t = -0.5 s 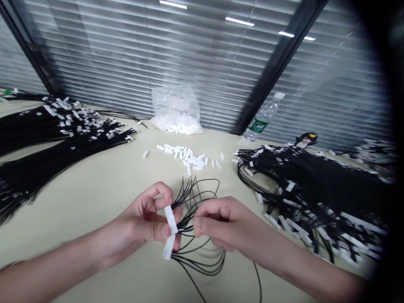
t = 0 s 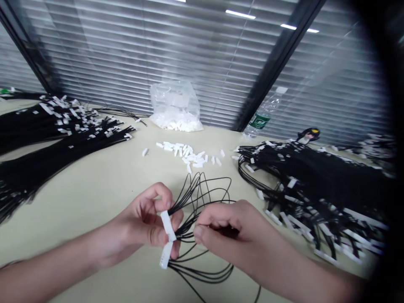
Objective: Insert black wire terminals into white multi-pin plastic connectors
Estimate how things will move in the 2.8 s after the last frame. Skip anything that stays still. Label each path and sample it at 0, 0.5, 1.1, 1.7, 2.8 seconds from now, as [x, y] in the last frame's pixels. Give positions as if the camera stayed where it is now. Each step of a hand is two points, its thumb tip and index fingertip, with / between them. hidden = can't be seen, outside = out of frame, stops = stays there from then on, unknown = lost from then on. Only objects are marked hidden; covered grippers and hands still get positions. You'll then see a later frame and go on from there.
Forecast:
looped black wire harness with white connectors: [188, 229] [188, 230] [187, 232] [186, 233] [182, 192]
left hand: [170, 240]/[162, 211] [170, 241]/[163, 212] [173, 243]/[167, 214] [173, 242]/[167, 215] [174, 211]/[171, 200]
right hand: [198, 229]/[208, 249] [197, 228]/[209, 248] [194, 232]/[198, 247] [190, 230]/[194, 246] [217, 165]/[202, 163]

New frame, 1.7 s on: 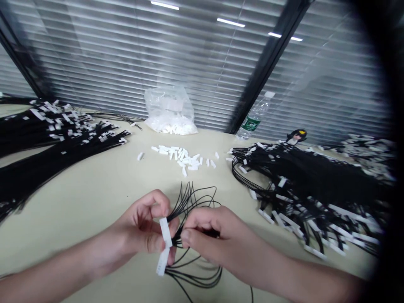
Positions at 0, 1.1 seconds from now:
looped black wire harness with white connectors: [181, 236] [177, 196]
left hand: [168, 245]/[163, 219] [170, 214]/[166, 204]
right hand: [185, 232]/[190, 248] [210, 168]/[196, 166]

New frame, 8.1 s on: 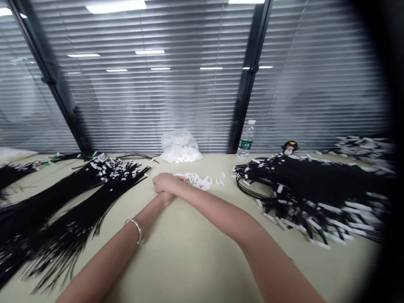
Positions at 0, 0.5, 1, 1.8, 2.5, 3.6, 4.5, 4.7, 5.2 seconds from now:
black wire bundle with small white plugs: [226, 219] [218, 209] [210, 219] [211, 227] [205, 226] [221, 235] [215, 250] [215, 248] [214, 246]
white multi-pin connector: [152, 194] [136, 208] [194, 205] [200, 209] [193, 220] [191, 218] [189, 222] [188, 221] [188, 218]

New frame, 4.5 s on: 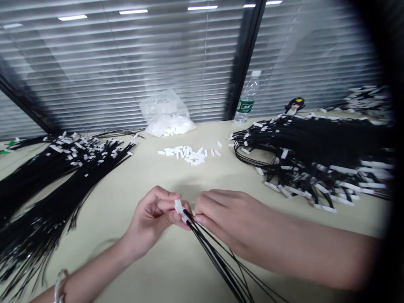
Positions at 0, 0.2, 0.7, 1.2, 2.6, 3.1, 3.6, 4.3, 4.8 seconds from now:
black wire bundle with small white plugs: [211, 251] [210, 248] [210, 244] [210, 242] [211, 246] [207, 251] stops
left hand: [181, 213]/[178, 201] [181, 212]/[178, 200] [180, 207]/[178, 195] [181, 209]/[181, 200] [183, 211]/[179, 199] [184, 222]/[181, 207] [184, 223]/[182, 207] [183, 222]/[182, 207] [184, 219]/[184, 203]
right hand: [206, 223]/[205, 232] [202, 214]/[205, 224] [200, 218]/[201, 223] [204, 210]/[205, 217] [240, 160]/[240, 157] [212, 208]/[219, 217] [212, 217]/[211, 215] [213, 224]/[214, 219] [219, 226]/[208, 214]

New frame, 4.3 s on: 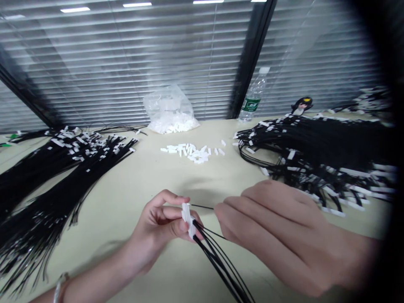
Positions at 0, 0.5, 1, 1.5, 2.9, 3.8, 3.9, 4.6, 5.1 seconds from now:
black wire bundle with small white plugs: [216, 256] [216, 255] [209, 252] [217, 248] [210, 241] [205, 239] [200, 240] [206, 228] [209, 231]
white multi-pin connector: [186, 212] [186, 210] [186, 209] [194, 218] [186, 209] [180, 198] [183, 203] [182, 197] [183, 199]
left hand: [189, 222]/[188, 206] [190, 219]/[190, 202] [187, 214]/[189, 197] [192, 223]/[197, 208] [188, 214]/[193, 200] [183, 206]/[183, 189] [186, 211]/[188, 194] [186, 203]/[185, 191] [187, 204]/[187, 193]
right hand: [224, 227]/[224, 221] [233, 230]/[219, 216] [228, 245]/[210, 229] [206, 218]/[209, 225] [203, 201]/[206, 207] [224, 185]/[228, 189] [224, 163]/[222, 172] [211, 171]/[213, 173] [206, 208]/[210, 217]

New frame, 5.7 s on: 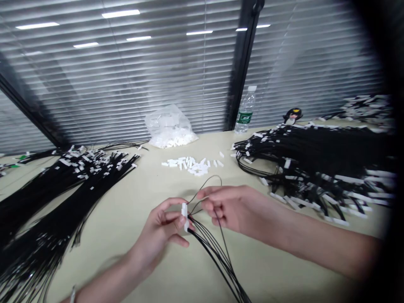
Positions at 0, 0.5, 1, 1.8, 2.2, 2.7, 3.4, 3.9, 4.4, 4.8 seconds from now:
black wire bundle with small white plugs: [211, 247] [210, 247] [212, 252] [209, 247] [209, 244] [209, 246] [211, 247] [220, 256] [212, 263] [208, 240]
white multi-pin connector: [184, 210] [186, 213] [186, 212] [184, 210] [185, 210] [186, 211] [187, 211] [190, 218] [194, 233] [182, 203]
left hand: [190, 218]/[189, 205] [190, 219]/[191, 207] [190, 219]/[189, 206] [189, 217]/[188, 205] [189, 217]/[188, 205] [191, 217]/[189, 204] [191, 217]/[188, 212] [192, 224]/[191, 218] [201, 238]/[194, 225] [187, 209]/[182, 198]
right hand: [211, 199]/[202, 196] [324, 98]/[307, 98] [211, 207]/[208, 209] [210, 205]/[209, 207] [212, 202]/[211, 206] [211, 207]/[217, 212] [212, 211]/[207, 212] [214, 212]/[203, 207] unknown

